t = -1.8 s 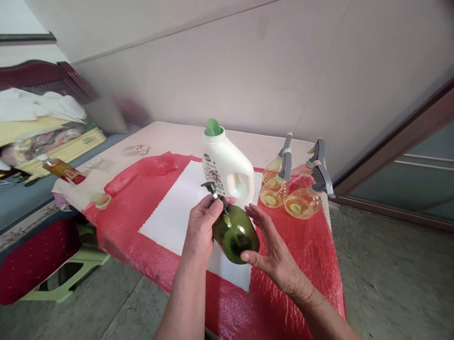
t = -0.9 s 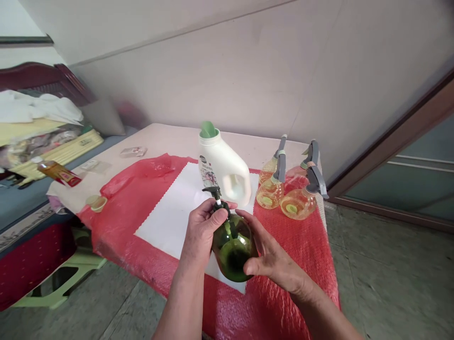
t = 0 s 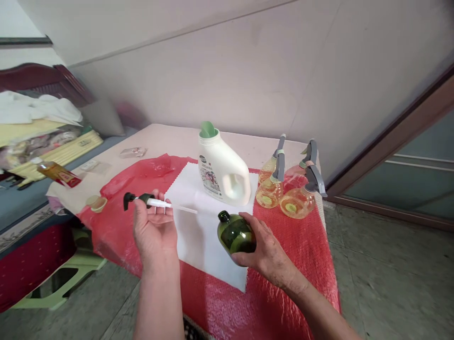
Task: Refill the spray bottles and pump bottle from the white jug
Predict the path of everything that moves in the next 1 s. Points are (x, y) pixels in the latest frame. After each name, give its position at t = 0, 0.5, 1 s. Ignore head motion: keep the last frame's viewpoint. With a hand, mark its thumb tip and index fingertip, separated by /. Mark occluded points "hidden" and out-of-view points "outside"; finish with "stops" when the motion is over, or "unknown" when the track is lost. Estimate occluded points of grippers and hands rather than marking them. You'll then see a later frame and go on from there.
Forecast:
green round pump bottle: (237, 235) (212, 235) (207, 232)
left hand: (136, 197)/(152, 195) (147, 194)/(152, 194) (142, 196)/(147, 195)
right hand: (235, 255)/(239, 216) (212, 252)/(220, 218) (213, 193)/(233, 177)

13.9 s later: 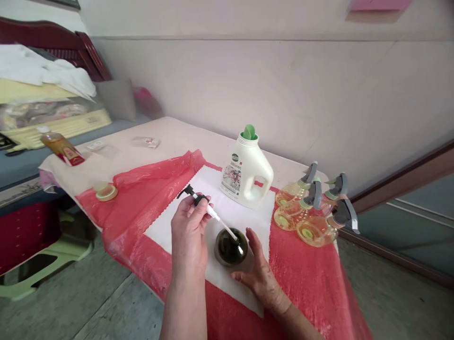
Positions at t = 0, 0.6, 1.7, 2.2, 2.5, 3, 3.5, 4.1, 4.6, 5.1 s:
green round pump bottle: (231, 247) (263, 242) (274, 241) (274, 248) (273, 255) (270, 251) (274, 254) (271, 254) (263, 255) (285, 285)
black pump head with white tube: (199, 200) (238, 205) (238, 209) (240, 213) (244, 215) (238, 211) (247, 217) (245, 212) (245, 214) (293, 246)
left hand: (207, 198)/(201, 196) (250, 211)/(242, 201) (253, 214)/(242, 208) (255, 220)/(244, 213) (261, 223)/(247, 211) (253, 220)/(240, 210) (264, 225)/(248, 213) (249, 216)/(249, 214) (262, 224)/(255, 218) (304, 264)/(299, 245)
right hand: (232, 273)/(249, 230) (258, 260)/(270, 227) (301, 255)/(274, 234) (300, 252)/(266, 240) (299, 246)/(261, 238) (300, 265)/(267, 234) (298, 258)/(267, 236) (297, 251)/(265, 240) (284, 269)/(271, 235) (301, 314)/(291, 245)

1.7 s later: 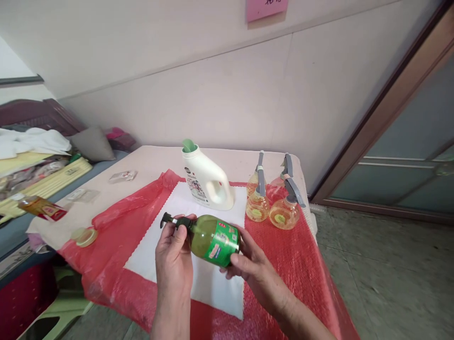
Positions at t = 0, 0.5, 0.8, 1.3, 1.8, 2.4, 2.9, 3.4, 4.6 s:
green round pump bottle: (215, 241) (216, 247) (217, 255) (212, 251) (216, 254) (220, 254) (215, 256) (237, 279) (273, 232)
black pump head with white tube: (177, 222) (177, 226) (181, 226) (176, 224) (182, 227) (187, 222) (189, 224) (235, 240) (281, 216)
left hand: (186, 223)/(185, 219) (187, 228)/(185, 223) (190, 229)/(187, 221) (184, 229)/(182, 222) (191, 230)/(187, 223) (185, 226)/(195, 222) (202, 229)/(203, 224) (242, 254)/(243, 237) (239, 237)/(240, 235)
right hand: (236, 247)/(227, 232) (238, 244)/(221, 241) (241, 239)/(219, 240) (232, 257)/(220, 235) (234, 251)/(220, 237) (239, 243)/(220, 241) (227, 264)/(227, 234) (256, 303)/(238, 239) (271, 242)/(279, 218)

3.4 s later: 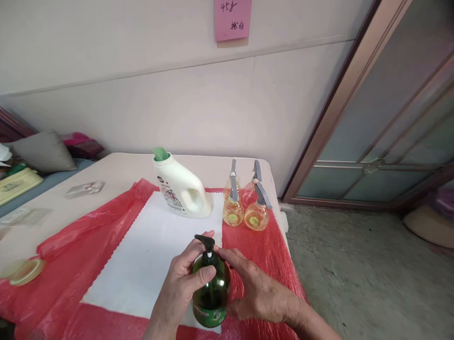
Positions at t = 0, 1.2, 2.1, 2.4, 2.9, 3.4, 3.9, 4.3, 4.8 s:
green round pump bottle: (211, 291) (247, 235) stops
black pump head with white tube: (208, 249) (253, 219) stops
left hand: (214, 264)/(216, 245) (212, 245)/(214, 243) (212, 246)/(213, 243) (213, 247)/(215, 244) (222, 255)/(220, 248) (215, 254)/(216, 250) (206, 255)/(212, 248) (202, 257)/(208, 249) (201, 258)/(208, 250)
right hand: (230, 313)/(212, 248) (245, 246)/(251, 222) (244, 242)/(255, 217) (255, 239)/(262, 226) (211, 322)/(208, 273) (191, 305)/(198, 274) (192, 292)/(194, 272) (186, 294)/(190, 273) (187, 294)/(190, 274)

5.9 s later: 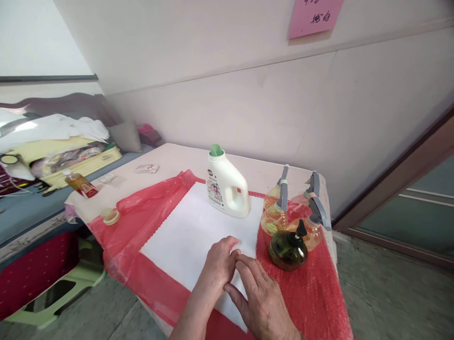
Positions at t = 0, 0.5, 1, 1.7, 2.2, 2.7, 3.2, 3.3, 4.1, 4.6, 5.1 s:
left hand: (238, 250)/(241, 247) (236, 251)/(239, 248) (232, 253)/(234, 247) (228, 259)/(232, 255) (228, 261)/(232, 256) (235, 268)/(240, 259) (241, 271)/(245, 263) (242, 272)/(247, 260) (255, 278)/(258, 267) (254, 277)/(255, 279) (245, 263)/(250, 267)
right hand: (230, 281)/(232, 262) (231, 280)/(232, 264) (231, 282)/(230, 268) (228, 293)/(230, 284) (229, 293)/(230, 287) (245, 292)/(239, 293) (251, 295)/(244, 298) (251, 295)/(245, 298) (256, 300)/(252, 302) (256, 298)/(253, 301) (255, 294)/(249, 296)

